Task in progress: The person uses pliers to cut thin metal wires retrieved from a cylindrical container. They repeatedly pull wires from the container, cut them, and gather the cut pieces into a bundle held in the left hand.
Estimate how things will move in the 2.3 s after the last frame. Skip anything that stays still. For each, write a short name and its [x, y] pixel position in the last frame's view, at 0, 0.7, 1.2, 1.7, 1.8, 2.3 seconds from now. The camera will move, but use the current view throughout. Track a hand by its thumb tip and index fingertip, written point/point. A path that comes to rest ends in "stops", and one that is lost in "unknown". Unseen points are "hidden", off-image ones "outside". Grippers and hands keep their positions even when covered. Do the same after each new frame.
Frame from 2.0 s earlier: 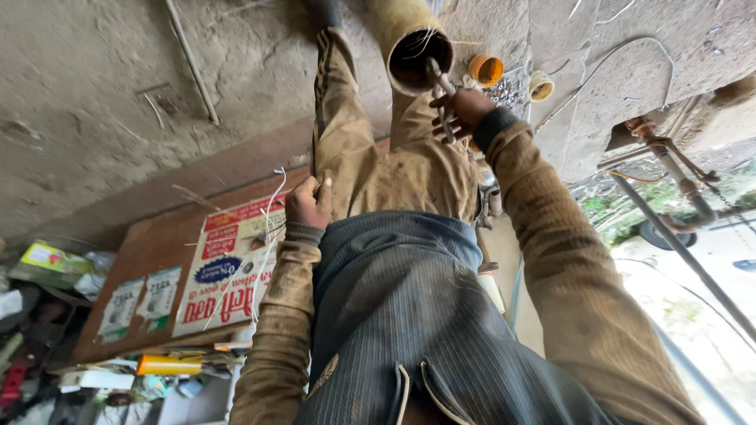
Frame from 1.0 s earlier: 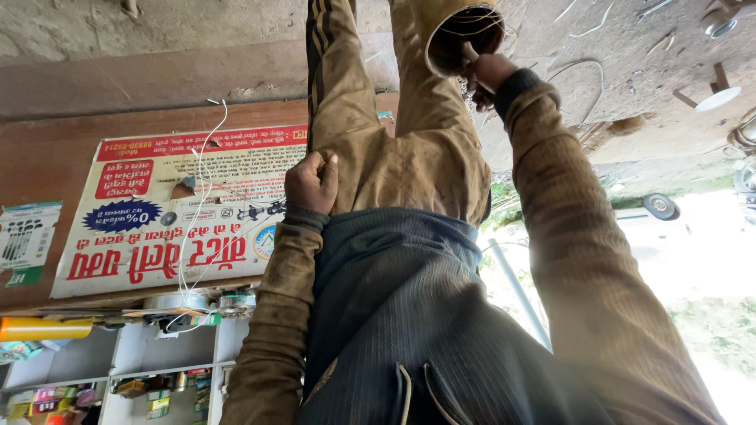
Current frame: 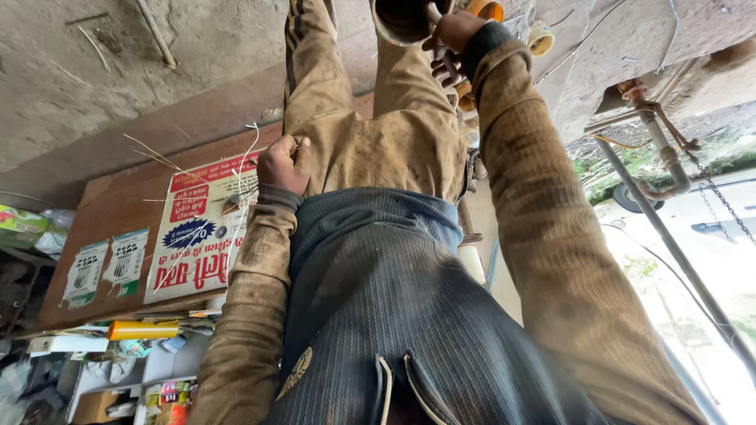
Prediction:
pliers with pale handles: [439, 29] [453, 34] [458, 30] [453, 30] [446, 47] [432, 63]
bundle of thin metal wires: [236, 189] [218, 213] [221, 209] [226, 216] [229, 211] [247, 179]
left hand: [312, 140]/[299, 156] [314, 141]/[303, 161] [320, 140]/[311, 159] [316, 136]/[308, 153] [319, 134]/[307, 152] [321, 122]/[305, 141]
right hand: [436, 35]/[431, 46] [455, 39]/[446, 40] [445, 28]/[448, 37] [442, 53]/[446, 47] [437, 64]/[442, 52] [425, 77]/[432, 49]

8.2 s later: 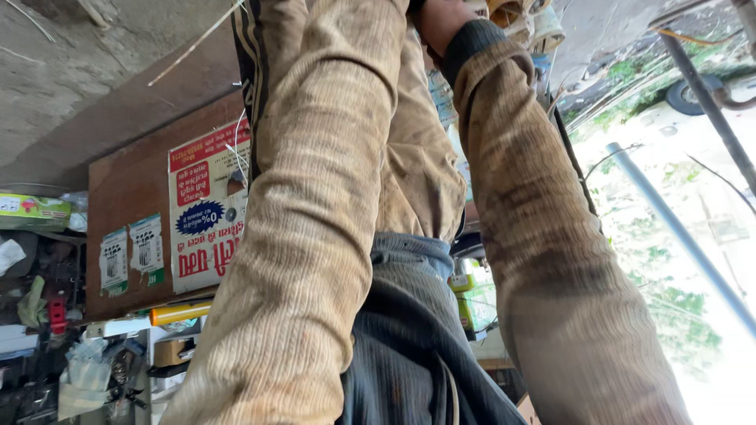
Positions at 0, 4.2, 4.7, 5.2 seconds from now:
pliers with pale handles: hidden [402, 78] [378, 161] [387, 156]
bundle of thin metal wires: [234, 142] hidden outside outside
right hand: [426, 39]/[432, 33] [395, 124]/[388, 121] [376, 186]/[392, 158] [386, 179]/[407, 146]

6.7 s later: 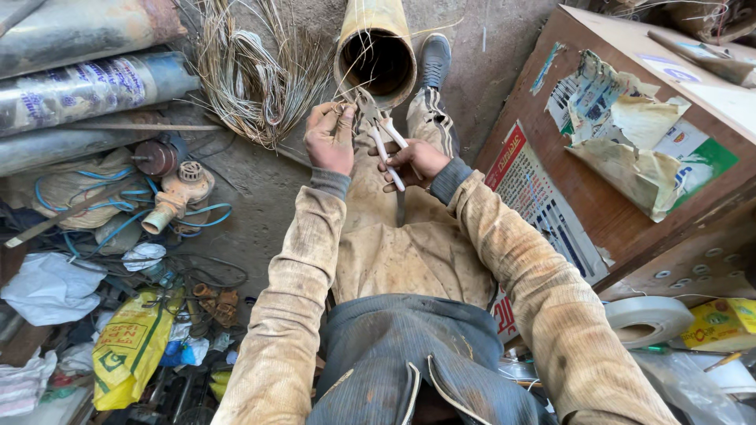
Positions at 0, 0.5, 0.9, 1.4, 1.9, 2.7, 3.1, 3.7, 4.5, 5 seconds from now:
pliers with pale handles: [383, 137] [377, 140] [382, 144] [387, 192] [365, 262] [353, 196] [328, 236] [360, 233] [363, 223] [367, 225]
bundle of thin metal wires: [345, 106] [338, 128] [337, 129] [340, 166] outside [344, 214] [328, 215] [353, 230] [354, 220] [359, 228]
left hand: [350, 109]/[347, 105] [335, 117]/[342, 127] [330, 147]/[343, 152] [311, 164]/[329, 190] outside [365, 200]/[377, 195] [330, 233]/[340, 228] [367, 233]/[372, 229] [374, 229]/[382, 230] [376, 228]/[381, 226]
right hand: [390, 161]/[370, 151] [385, 160]/[389, 149] [390, 179]/[401, 171] [389, 223]/[395, 229] [383, 297]/[369, 254] [374, 243]/[375, 192] [393, 120]/[380, 106] [398, 63]/[404, 59] [414, 54]/[428, 37] [415, 71]/[434, 62]

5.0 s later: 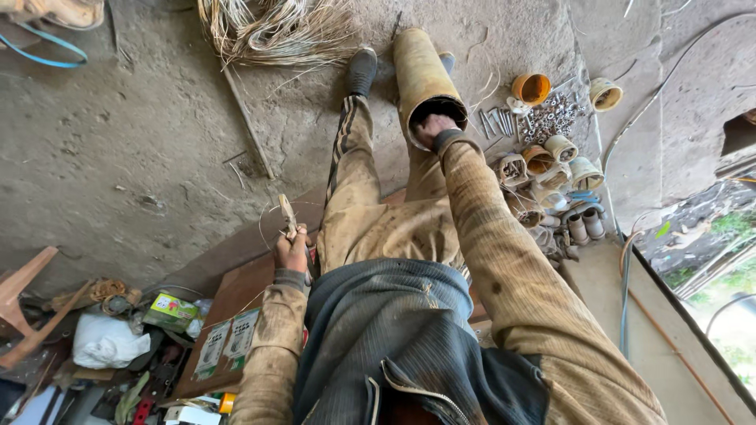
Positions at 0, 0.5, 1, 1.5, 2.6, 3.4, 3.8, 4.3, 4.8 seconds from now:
pliers with pale handles: [291, 222] [288, 212] [285, 203] [274, 184] [284, 163] [354, 288] [387, 279] [503, 396] outside
bundle of thin metal wires: [279, 221] [281, 214] [271, 208] [266, 190] hidden [334, 250] [374, 229] [571, 163] [553, 223]
left hand: [300, 230]/[303, 230] [297, 220]/[301, 220] [298, 212]/[297, 214] [286, 197]/[286, 209] [294, 160]/[297, 159] [370, 274]/[367, 259] [391, 228]/[380, 209] [446, 336]/[451, 325] outside/[458, 420]
right hand: [413, 124]/[424, 129] [417, 115]/[427, 123] [420, 112]/[420, 110] [430, 107]/[428, 103] [552, 179]/[547, 193] [374, 252]/[363, 237] [401, 233]/[409, 224] [593, 183]/[561, 188] [679, 249]/[596, 265]

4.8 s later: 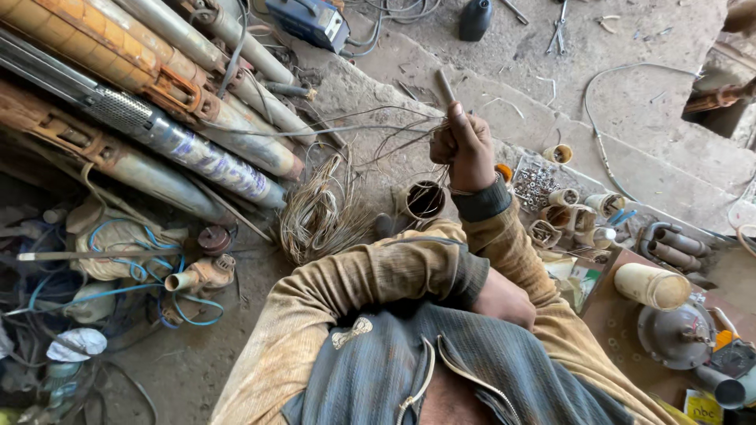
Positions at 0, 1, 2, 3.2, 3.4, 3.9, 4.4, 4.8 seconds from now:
pliers with pale handles: [513, 294] [504, 322] [504, 322] [518, 252] [501, 212] [436, 217] [431, 222] [437, 223]
bundle of thin metal wires: [408, 132] [436, 151] hidden [537, 292] [503, 243] [250, 233] [321, 296] [315, 287]
left hand: [506, 354]/[516, 348] [437, 156]/[426, 170] [418, 135]/[436, 141] [484, 278]/[490, 268] [473, 255]/[468, 242] [276, 256]/[283, 259] [328, 313]/[332, 318] [330, 301]/[335, 305]
right hand: [451, 112]/[450, 145] [450, 158]/[444, 172] [502, 206]/[494, 225] [494, 287]/[489, 247] [501, 236]/[491, 213] [438, 233]/[439, 238] [431, 240]/[436, 246] [435, 240]/[442, 245]

